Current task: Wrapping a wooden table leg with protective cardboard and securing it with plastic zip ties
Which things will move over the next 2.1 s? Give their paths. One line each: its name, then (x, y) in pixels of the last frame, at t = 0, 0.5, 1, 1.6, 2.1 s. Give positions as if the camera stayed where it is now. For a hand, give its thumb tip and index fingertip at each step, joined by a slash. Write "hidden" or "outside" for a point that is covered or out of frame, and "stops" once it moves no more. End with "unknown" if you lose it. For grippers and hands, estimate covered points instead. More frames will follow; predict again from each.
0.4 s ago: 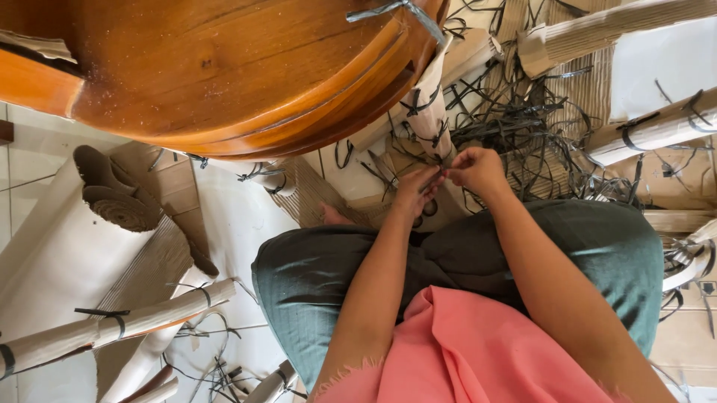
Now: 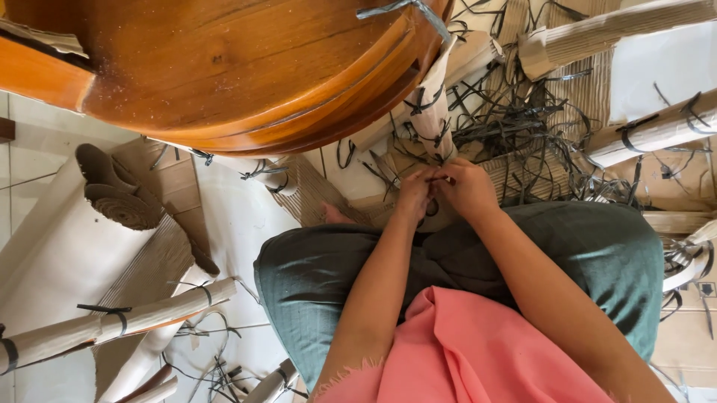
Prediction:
right hand: (442, 180)/(437, 175) (460, 167)/(460, 169) (469, 154)/(470, 156) (474, 150)/(476, 153) (466, 157)/(468, 167)

